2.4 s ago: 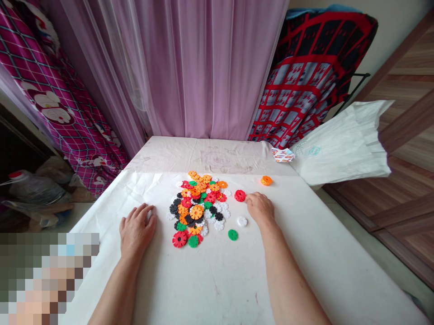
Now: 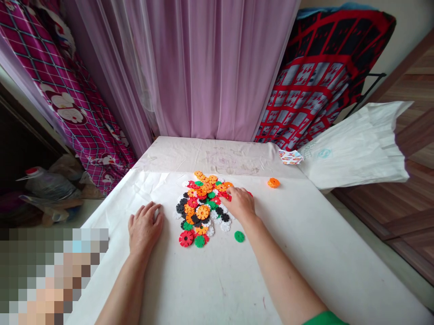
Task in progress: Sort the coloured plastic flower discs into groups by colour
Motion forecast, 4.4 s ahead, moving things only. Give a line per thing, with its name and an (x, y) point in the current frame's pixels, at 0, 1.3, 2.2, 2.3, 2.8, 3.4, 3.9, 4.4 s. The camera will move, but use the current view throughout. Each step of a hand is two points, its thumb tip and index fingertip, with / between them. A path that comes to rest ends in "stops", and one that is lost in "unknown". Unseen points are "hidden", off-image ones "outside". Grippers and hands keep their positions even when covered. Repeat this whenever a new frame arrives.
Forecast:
red flower disc: (226, 196) (247, 196) stops
orange flower disc: hidden (223, 196) (223, 196) (223, 196) (223, 196) (223, 196) (222, 188) (260, 208)
right hand: (224, 197)/(227, 195) (254, 196)/(253, 196) (243, 198)/(249, 188) (241, 198)/(246, 189) (242, 197)/(247, 189) (245, 194)/(246, 188) (221, 190)/(222, 184) (257, 210)/(256, 206)

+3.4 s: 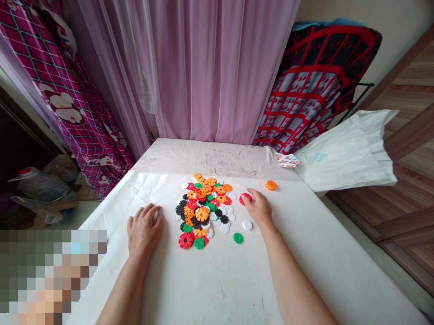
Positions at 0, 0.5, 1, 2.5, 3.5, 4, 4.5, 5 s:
orange flower disc: (221, 199) (221, 189) (258, 210) (256, 214) stops
orange flower disc: (202, 214) (202, 214) (202, 214) (202, 214) (202, 214) (202, 213) (203, 211) (264, 209)
right hand: (244, 196)/(245, 190) (220, 192)/(220, 186) (255, 212)/(254, 207) (260, 208)/(261, 207) (246, 209)/(242, 207) (202, 218)/(202, 211) (204, 214)/(204, 207) (263, 213)/(263, 210)

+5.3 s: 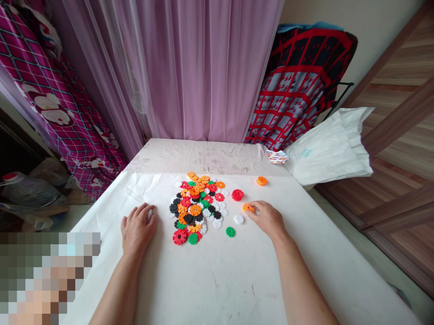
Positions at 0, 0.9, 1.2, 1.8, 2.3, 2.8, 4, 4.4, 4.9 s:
orange flower disc: (195, 209) (196, 209) (197, 207) (249, 207) (249, 208) (249, 208) (249, 208) hidden hidden
orange flower disc: hidden hidden hidden hidden hidden hidden (218, 202) (253, 208) (249, 209)
right hand: (250, 210)/(248, 207) (196, 215)/(196, 207) (197, 211)/(197, 204) (250, 211)/(250, 205) (250, 212)/(249, 206) (246, 207)/(243, 203) (222, 207)/(221, 205) (258, 208)/(258, 207) (248, 212)/(250, 202)

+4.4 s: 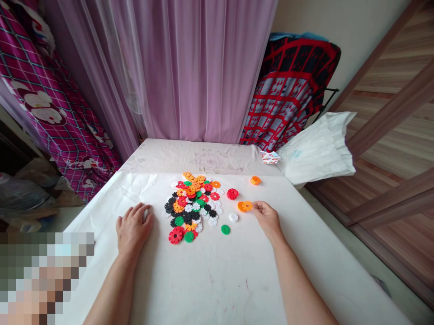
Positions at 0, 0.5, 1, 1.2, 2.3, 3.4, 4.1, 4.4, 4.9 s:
orange flower disc: (190, 227) (190, 227) (190, 227) (189, 225) (247, 204) (243, 205) (243, 205) (240, 207) (240, 207)
right hand: (251, 206)/(252, 205) (243, 210)/(245, 201) (209, 218)/(206, 220) (193, 225)/(191, 227) (250, 202)/(247, 202) (242, 209)/(241, 203) (240, 209)/(240, 199) (242, 202)/(243, 197) (219, 188)/(212, 182)

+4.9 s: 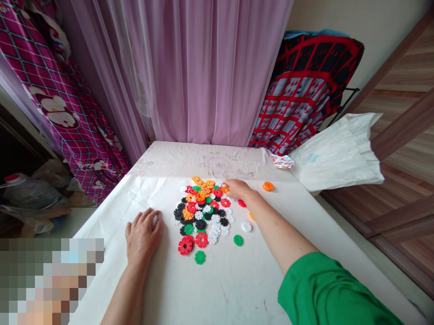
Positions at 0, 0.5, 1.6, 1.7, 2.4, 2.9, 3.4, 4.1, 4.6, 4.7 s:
orange flower disc: (225, 190) (227, 187) (256, 213) (255, 214) (255, 214) (255, 214) hidden hidden hidden hidden
orange flower disc: (196, 179) (196, 179) (196, 179) (196, 179) (196, 179) (193, 180) (209, 184) (257, 212) (254, 216) (254, 216)
right hand: (229, 194)/(222, 187) (231, 186)/(229, 186) (269, 224)/(263, 225) (268, 223)/(262, 224) (214, 184)/(212, 180) (192, 183)/(193, 179) (211, 189)/(210, 187) (255, 216)/(253, 203) (241, 195)/(237, 192) (229, 191)/(225, 188)

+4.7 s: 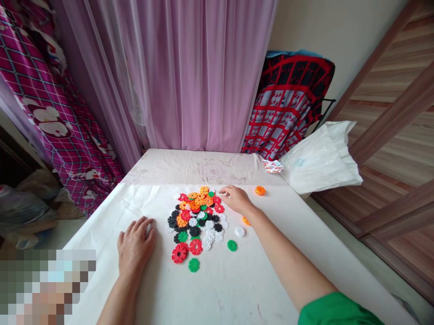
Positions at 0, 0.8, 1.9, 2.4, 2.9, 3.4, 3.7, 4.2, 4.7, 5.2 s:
orange flower disc: (204, 190) (203, 192) (249, 217) hidden hidden hidden hidden hidden hidden hidden
stack of orange flower discs: hidden hidden hidden (263, 207) (266, 198) stops
left hand: (150, 226)/(152, 221) (150, 229)/(153, 222) (151, 226)/(151, 220) (151, 226)/(151, 220) (152, 225)/(151, 220) (151, 226)/(152, 220) (153, 226)/(153, 221) (188, 258)/(178, 233) (193, 261)/(181, 235) (189, 234)/(184, 221)
right hand: (223, 196)/(219, 194) (203, 188)/(203, 185) (246, 223)/(244, 207) (259, 210)/(261, 197) (261, 200)/(267, 189) unknown

